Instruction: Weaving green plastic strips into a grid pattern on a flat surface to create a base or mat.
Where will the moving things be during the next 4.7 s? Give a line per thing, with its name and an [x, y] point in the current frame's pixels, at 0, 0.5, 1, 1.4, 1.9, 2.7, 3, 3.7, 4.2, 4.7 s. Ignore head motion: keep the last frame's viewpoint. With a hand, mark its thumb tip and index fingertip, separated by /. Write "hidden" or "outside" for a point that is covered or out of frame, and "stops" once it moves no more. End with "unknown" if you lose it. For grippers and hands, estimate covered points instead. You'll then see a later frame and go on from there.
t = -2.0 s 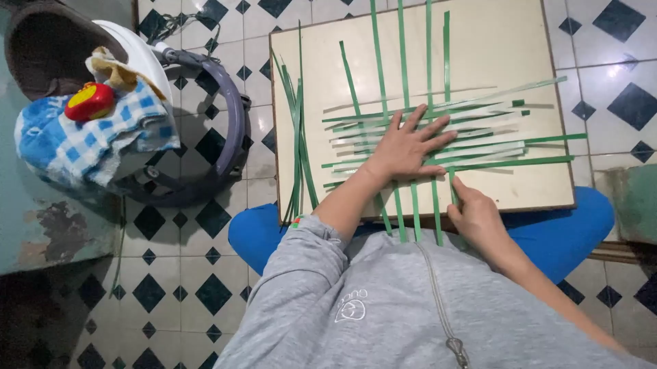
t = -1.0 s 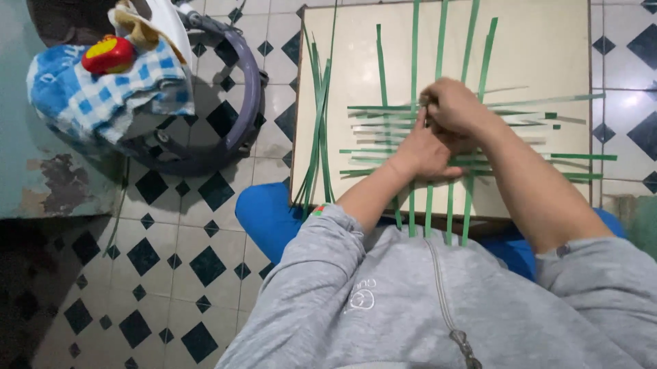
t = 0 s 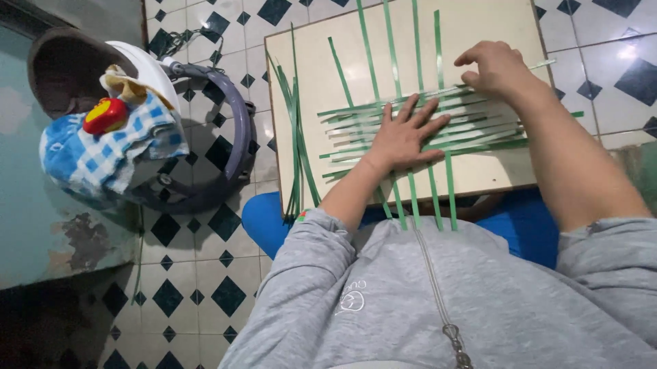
woven mat of green and white strips: [413, 131] [413, 127] [404, 126] [395, 139] stops
green plastic strip: hidden hidden hidden hidden hidden [266, 152] hidden hidden hidden [526, 56]
left hand: [445, 153]/[449, 114] [446, 152]/[426, 103] [446, 151]/[425, 101] [444, 143]/[423, 91] [442, 146]/[426, 104] [441, 149]/[425, 105] [439, 153]/[419, 104] [444, 156]/[428, 113] [441, 156]/[439, 117] [441, 157]/[438, 117]
right hand: [465, 73]/[457, 65] [430, 127]/[440, 89] [418, 125]/[429, 91] [416, 116]/[429, 83] [296, 161]/[296, 163] [266, 142]/[266, 146] [464, 6]/[452, 8] [452, 139]/[438, 90] [448, 95]/[443, 61] [524, 54]/[522, 53]

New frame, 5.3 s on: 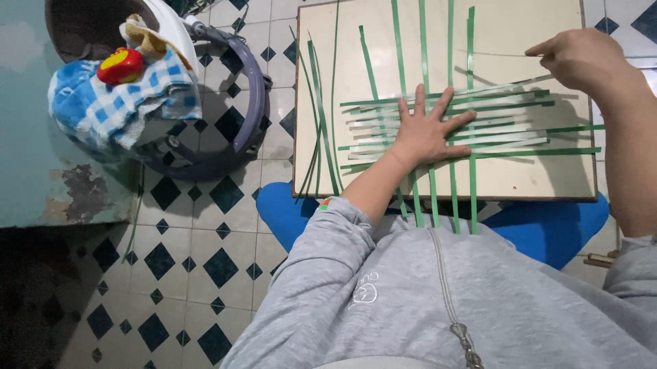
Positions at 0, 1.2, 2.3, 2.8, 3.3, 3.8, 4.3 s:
green plastic strip: [544, 55] [555, 66] [493, 72] [491, 73] [498, 75] [475, 72] [473, 73]
left hand: [472, 153]/[475, 110] [473, 152]/[472, 113] [466, 147]/[468, 108] [466, 149]/[468, 106] [467, 150]/[470, 108] [466, 150]/[469, 109] [464, 150]/[455, 103]
right hand: [549, 55]/[535, 55] [443, 90]/[447, 75] [412, 76]/[412, 78] [498, 68]/[497, 65] [508, 75]/[506, 78] [481, 82]/[477, 74] [365, 94]/[364, 95]

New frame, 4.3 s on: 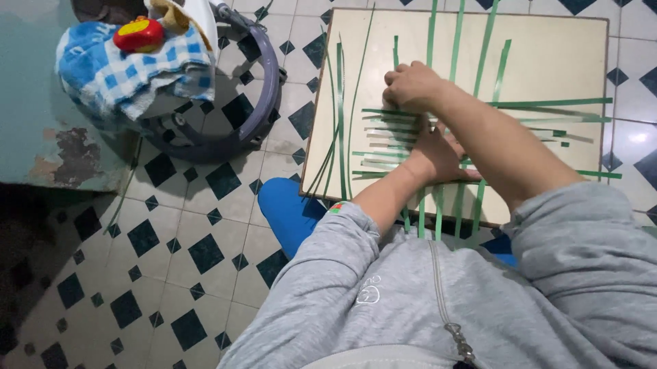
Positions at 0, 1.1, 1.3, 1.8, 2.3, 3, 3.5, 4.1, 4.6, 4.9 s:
green plastic strip: [508, 105] [508, 105] [508, 105] [508, 105] [508, 105] [508, 105] [508, 105] [508, 106] [479, 92] [470, 93]
left hand: [483, 176]/[479, 129] [487, 175]/[475, 132] [488, 180]/[477, 138] [490, 179]/[478, 137] [486, 179]/[479, 140] [484, 176]/[476, 142] [488, 177]/[488, 138] [481, 178]/[482, 136] [480, 172]/[475, 127] [481, 176]/[490, 137]
right hand: [391, 105]/[389, 106] [401, 149]/[408, 145] [402, 153]/[410, 152] [396, 156]/[407, 155] [402, 150]/[408, 154] [408, 127]/[404, 129] [425, 117]/[408, 114] [415, 106]/[411, 98] [381, 100]/[387, 85] [436, 46]/[431, 47]

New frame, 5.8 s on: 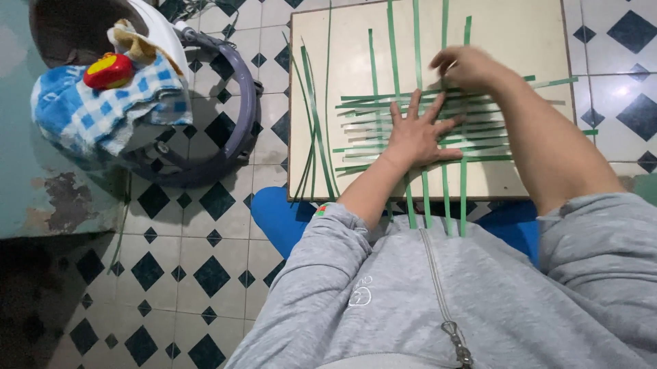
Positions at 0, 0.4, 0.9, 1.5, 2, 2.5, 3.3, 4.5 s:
left hand: [466, 155]/[464, 115] [467, 157]/[466, 116] [465, 160]/[464, 118] [379, 168]/[388, 98] [376, 173]/[396, 104] [382, 175]/[400, 105] [377, 179]/[403, 112] [375, 170]/[405, 116]
right hand: [438, 84]/[432, 74] [476, 91]/[457, 91] [471, 138]/[460, 84] [485, 154]/[461, 86] [473, 172]/[453, 98] [472, 173]/[446, 101] [467, 170]/[443, 99] [461, 166]/[444, 97]

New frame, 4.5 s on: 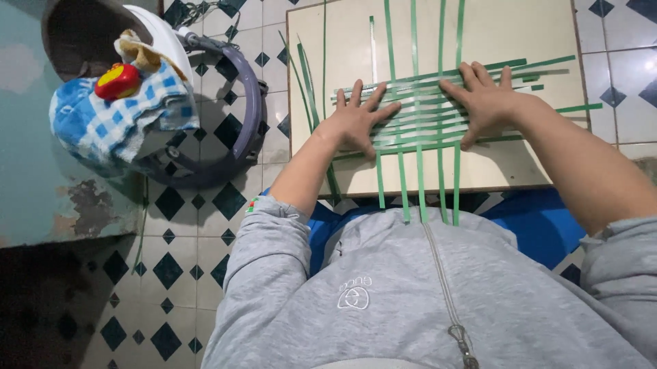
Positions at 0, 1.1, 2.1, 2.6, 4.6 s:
left hand: [371, 160]/[400, 103] [426, 156]/[433, 107] [436, 165]/[428, 129] [434, 164]/[425, 129] [439, 164]/[434, 128]
right hand: [462, 151]/[441, 81] [462, 140]/[440, 73] [409, 108]/[414, 76] [402, 93]/[410, 75] unknown

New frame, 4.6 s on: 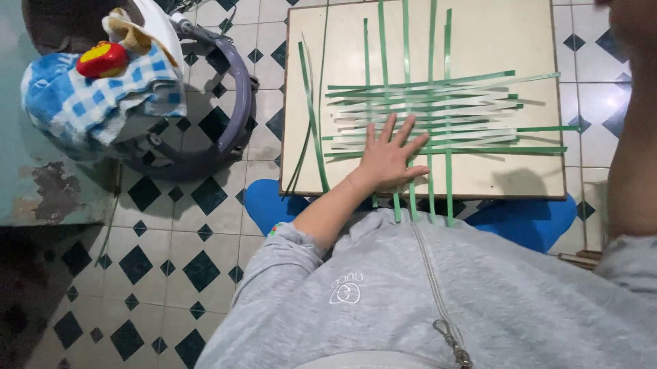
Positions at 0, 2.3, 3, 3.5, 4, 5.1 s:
green plastic strip: hidden [514, 78] [522, 97] [512, 100] [545, 58] [518, 71]
left hand: [431, 170]/[427, 137] [311, 114]/[311, 102] [297, 113]/[302, 90] [321, 113]/[310, 94] [472, 145]/[469, 112] [468, 166]/[476, 127]

